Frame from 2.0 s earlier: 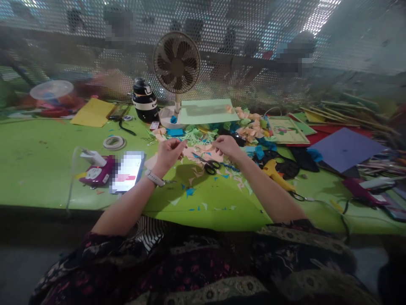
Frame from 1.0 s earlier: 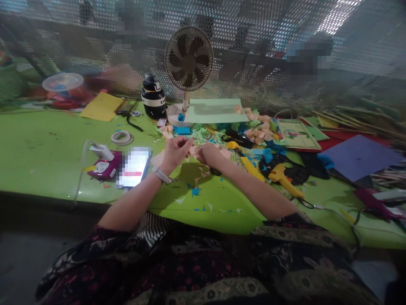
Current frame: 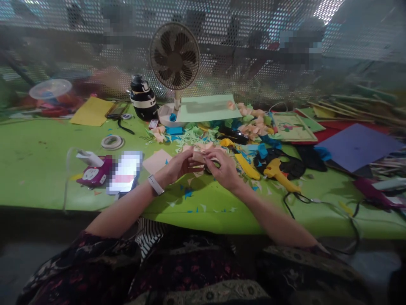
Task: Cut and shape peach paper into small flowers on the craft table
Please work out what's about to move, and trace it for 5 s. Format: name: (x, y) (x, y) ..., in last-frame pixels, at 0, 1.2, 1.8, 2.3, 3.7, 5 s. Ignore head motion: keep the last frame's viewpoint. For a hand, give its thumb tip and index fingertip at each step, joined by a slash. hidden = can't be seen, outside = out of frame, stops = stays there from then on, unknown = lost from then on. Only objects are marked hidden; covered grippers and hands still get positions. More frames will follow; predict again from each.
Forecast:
left hand: (198, 150)/(204, 155) (205, 164)/(207, 156) (205, 164)/(206, 152) (205, 165)/(203, 155) (204, 163)/(202, 155) (198, 159)/(196, 151)

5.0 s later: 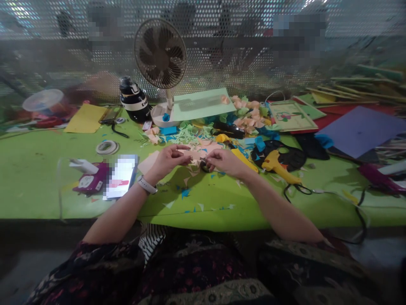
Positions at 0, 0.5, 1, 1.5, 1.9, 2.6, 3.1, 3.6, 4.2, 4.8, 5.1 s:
left hand: (192, 158)/(190, 150) (193, 156)/(191, 149) (188, 150)/(188, 153) (193, 158)/(190, 164) (194, 161)/(190, 165) (198, 161)/(195, 164) (199, 162)/(199, 163) (200, 163)/(200, 165) (200, 164)/(198, 168) (201, 169)/(198, 175) (202, 167)/(198, 172)
right hand: (204, 160)/(207, 162) (198, 165)/(202, 167) (197, 166)/(202, 167) (202, 166)/(198, 160) (200, 166)/(194, 166) (200, 160)/(200, 162) (199, 160)/(201, 162) (200, 162)/(202, 164) (197, 160)/(204, 167) (199, 163)/(205, 170) (200, 162)/(204, 169)

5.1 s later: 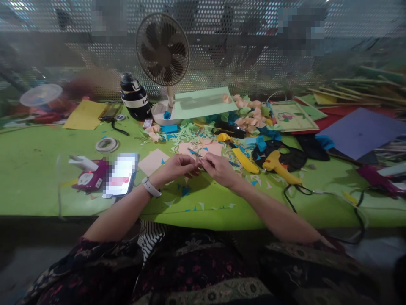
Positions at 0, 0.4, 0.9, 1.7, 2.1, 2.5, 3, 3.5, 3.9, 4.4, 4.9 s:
small peach paper piece: (198, 162) (192, 156) (188, 152) (188, 147) stops
left hand: (203, 165)/(199, 170) (195, 154)/(192, 160) (189, 147)/(188, 152) (191, 147)/(189, 153) (189, 147)/(187, 153) (193, 149)/(191, 154) (192, 148)/(190, 154) (193, 148)/(190, 155) (190, 146)/(188, 152) (191, 148)/(189, 153) (188, 146)/(186, 151)
right hand: (201, 161)/(205, 168) (209, 157)/(214, 160) (210, 171)/(212, 165) (210, 163)/(215, 158) (201, 165)/(206, 164) (199, 170)/(205, 165) (199, 170)/(206, 165) (199, 169)/(207, 165) (199, 168)/(210, 165) stops

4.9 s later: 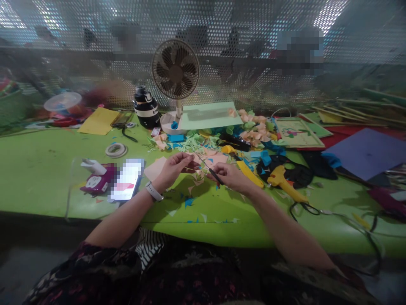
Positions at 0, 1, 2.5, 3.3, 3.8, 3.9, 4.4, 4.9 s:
black-handled scissors: (211, 171) (210, 173) (205, 182) (207, 186) stops
small peach paper piece: (193, 158) (188, 157) (191, 158) (193, 159) (193, 167) (196, 169) (199, 170) (201, 168)
peach paper flower cutout: hidden hidden hidden (213, 143) (200, 166) (200, 168) stops
left hand: (194, 157)/(192, 160) (187, 151)/(191, 153) (196, 157)/(190, 157) (198, 164)/(195, 164) (202, 178)/(198, 165) (201, 178)/(196, 173) (203, 175)/(194, 178) (203, 173)/(198, 178)
right hand: (204, 176)/(215, 176) (211, 177)/(217, 178) (212, 183)/(214, 181) (216, 145)/(215, 146) (203, 166)/(203, 166) (202, 168)/(202, 167) (200, 171)/(203, 172) (203, 164)/(207, 170)

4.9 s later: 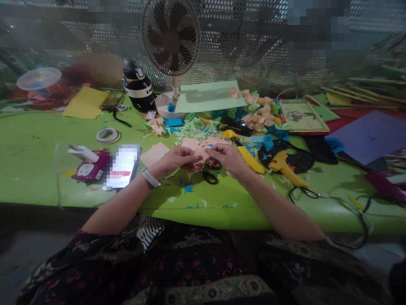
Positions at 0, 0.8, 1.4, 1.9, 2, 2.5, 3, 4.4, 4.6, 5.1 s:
black stapler: (237, 126) (237, 126) (237, 126) (237, 126) (237, 126) (237, 126) (237, 126) (237, 126) (237, 124) (246, 139)
small peach paper piece: (201, 154) (201, 153) (202, 153) (203, 155) (203, 155) (202, 154) (202, 152) (192, 146) (192, 145) (190, 142)
peach paper flower cutout: (203, 153) (203, 153) (203, 153) (204, 155) (204, 155) (204, 154) (204, 152) (193, 146) (193, 145) (192, 142)
left hand: (203, 159)/(198, 164) (203, 159)/(199, 164) (203, 158)/(198, 161) (203, 159)/(198, 162) (203, 158)/(198, 162) (202, 157)/(198, 160) (203, 155)/(197, 156) (192, 147)/(187, 147) (192, 146)/(188, 147) (191, 141)/(185, 142)
right hand: (203, 150)/(208, 155) (204, 151)/(209, 156) (203, 151)/(209, 156) (202, 152)/(206, 154) (202, 152)/(207, 154) (202, 151)/(206, 154) (204, 149)/(207, 151) (241, 127)/(240, 120) (233, 127)/(235, 121) (240, 136)/(241, 128)

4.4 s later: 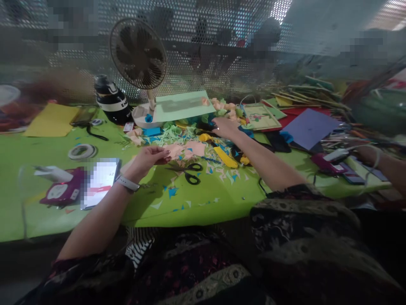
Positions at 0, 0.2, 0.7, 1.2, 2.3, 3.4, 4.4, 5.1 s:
black stapler: (210, 128) (209, 128) (213, 142) (186, 170) (191, 172) stops
small peach paper piece: (171, 152) (171, 151) (169, 148) (167, 148) (182, 173) hidden hidden hidden
peach paper flower cutout: (173, 152) (172, 151) (171, 148) (169, 148) (183, 172) hidden hidden hidden
left hand: (171, 153)/(168, 153) (171, 152)/(168, 153) (169, 147)/(164, 149) (169, 148)/(165, 149) (183, 173)/(180, 174) stops
right hand: (214, 130)/(213, 125) (208, 131)/(209, 126) (212, 139)/(213, 132) (194, 172)/(191, 164) (191, 169)/(192, 163) (169, 156)/(174, 159) stops

